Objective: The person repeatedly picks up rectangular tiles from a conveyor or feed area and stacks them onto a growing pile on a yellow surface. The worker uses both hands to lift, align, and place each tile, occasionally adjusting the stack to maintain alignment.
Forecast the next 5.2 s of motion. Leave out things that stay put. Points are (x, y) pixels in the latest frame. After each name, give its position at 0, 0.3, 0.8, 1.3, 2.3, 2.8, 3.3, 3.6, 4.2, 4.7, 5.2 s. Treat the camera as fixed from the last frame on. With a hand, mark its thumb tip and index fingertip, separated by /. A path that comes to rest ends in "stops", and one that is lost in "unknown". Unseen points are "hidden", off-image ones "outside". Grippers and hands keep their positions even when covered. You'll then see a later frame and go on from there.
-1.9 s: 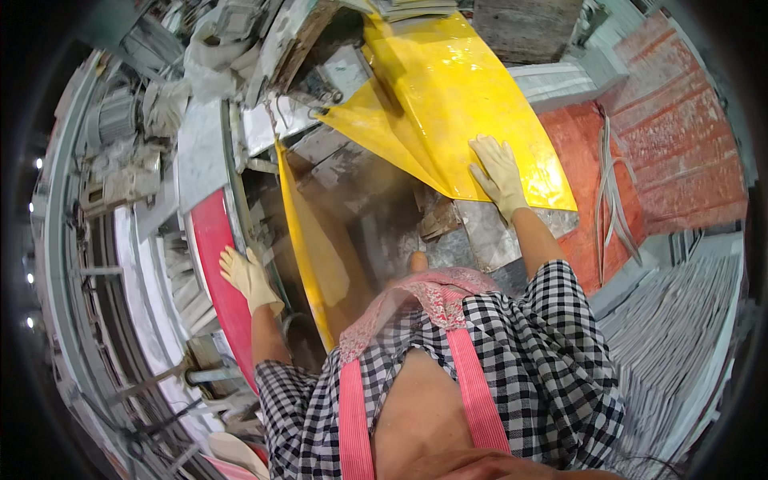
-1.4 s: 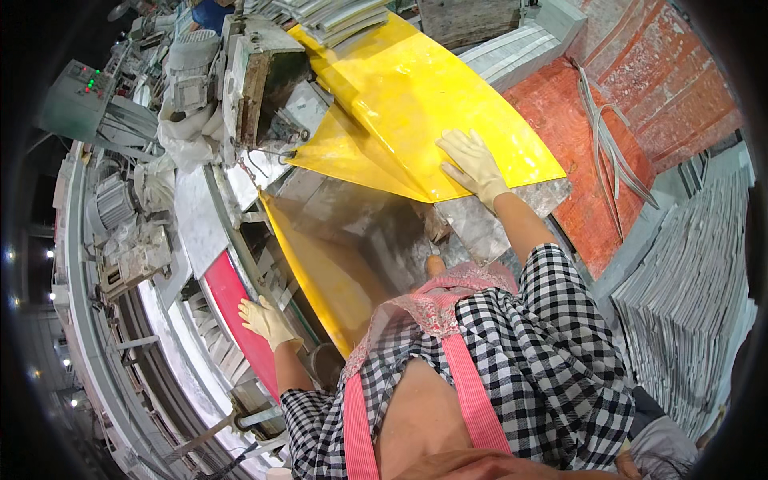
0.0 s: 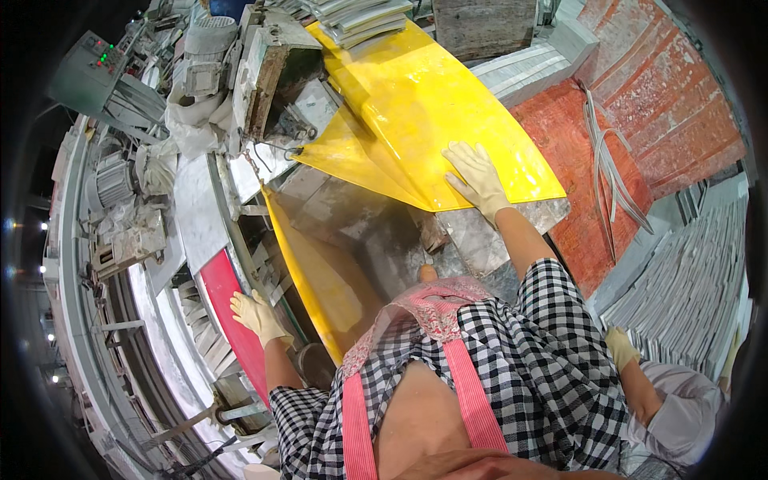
right hand: (449, 175)/(447, 151) (451, 175)/(448, 152) (452, 173)/(450, 151) (454, 173)/(451, 150) (436, 185)/(435, 162) (448, 187)/(446, 163) (462, 183)/(457, 160) stops

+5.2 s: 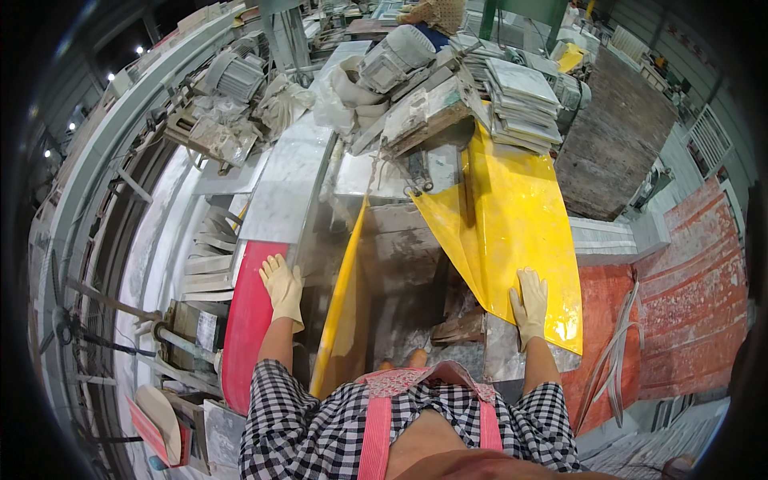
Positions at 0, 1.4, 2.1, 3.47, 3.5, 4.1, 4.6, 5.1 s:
left hand: (294, 267)/(274, 254) (299, 268)/(282, 244) (296, 264)/(284, 242) (291, 257)/(282, 242) (292, 258)/(281, 241) (293, 252)/(281, 239) (291, 249)/(278, 236) (289, 255)/(279, 244)
right hand: (513, 291)/(521, 270) (516, 288)/(523, 268) (520, 284)/(526, 265) (524, 282)/(528, 262) (523, 281)/(528, 261) (507, 256)/(510, 237) (479, 226)/(479, 207) (487, 246)/(489, 225)

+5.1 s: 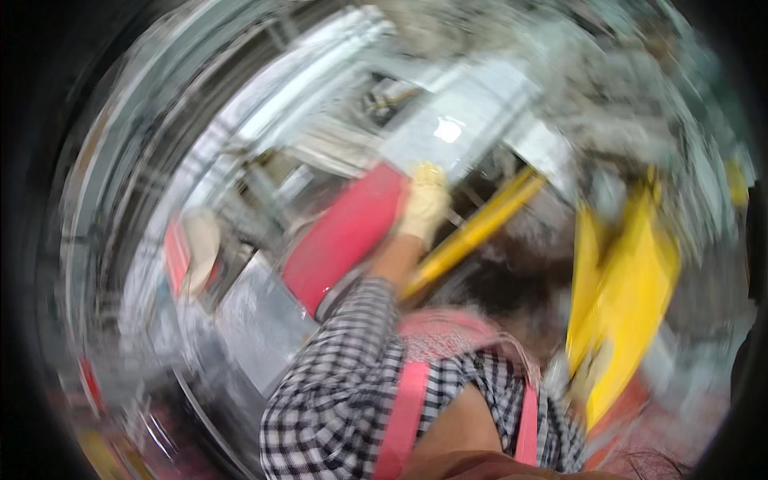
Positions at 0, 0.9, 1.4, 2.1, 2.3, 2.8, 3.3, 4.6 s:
red plastic stool: (346, 435) (379, 432) (337, 412) (385, 426) (373, 409) (369, 393) (381, 408) hidden
left hand: (440, 191)/(436, 174) (446, 209)/(440, 193) (457, 248)/(453, 231) (449, 257)/(443, 244) (446, 257)/(439, 243) (437, 255)/(430, 243) (433, 246)/(430, 236) (422, 178)/(412, 162)
right hand: (598, 312)/(611, 296) (399, 402)/(392, 400) (355, 376)/(352, 376) (405, 423)/(407, 424) (390, 416)/(382, 414) (380, 400)/(375, 396) (387, 409)/(382, 406) (585, 382)/(600, 378)

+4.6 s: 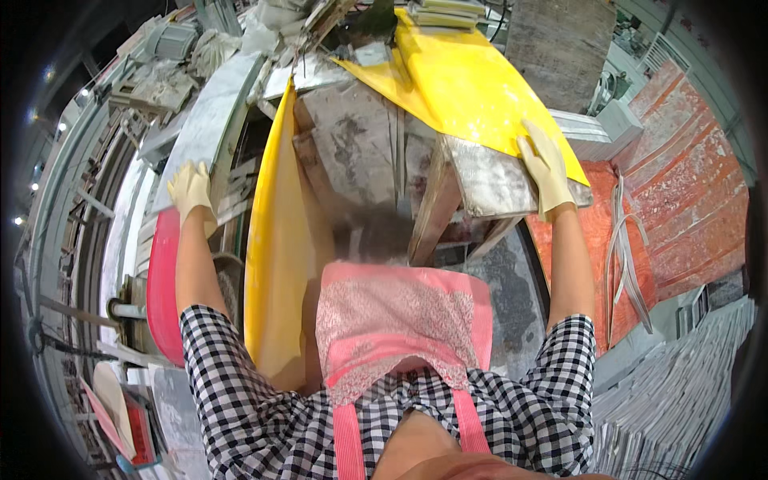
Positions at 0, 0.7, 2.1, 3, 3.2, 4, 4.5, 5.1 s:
right hand: (520, 139)/(526, 120) (526, 143)/(529, 128) (533, 129)/(534, 113) (525, 131)/(531, 112) stops

